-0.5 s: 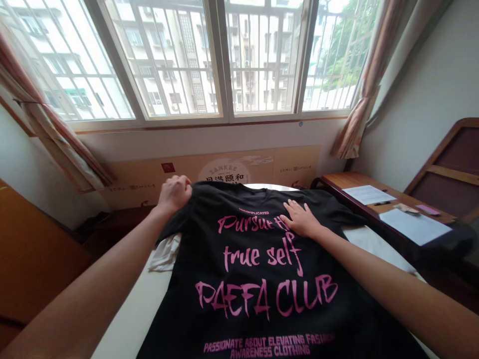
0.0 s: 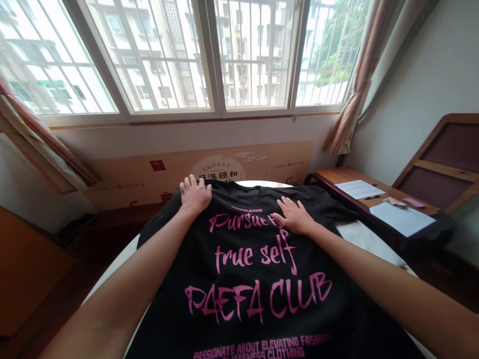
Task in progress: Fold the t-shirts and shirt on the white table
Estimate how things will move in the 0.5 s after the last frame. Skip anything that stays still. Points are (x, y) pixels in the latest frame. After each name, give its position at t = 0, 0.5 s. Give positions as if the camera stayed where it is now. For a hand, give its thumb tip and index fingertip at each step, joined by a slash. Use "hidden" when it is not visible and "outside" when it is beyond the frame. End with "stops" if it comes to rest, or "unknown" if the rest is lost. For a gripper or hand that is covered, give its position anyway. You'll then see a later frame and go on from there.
left hand: (211, 186)/(202, 179) (238, 199)/(234, 195)

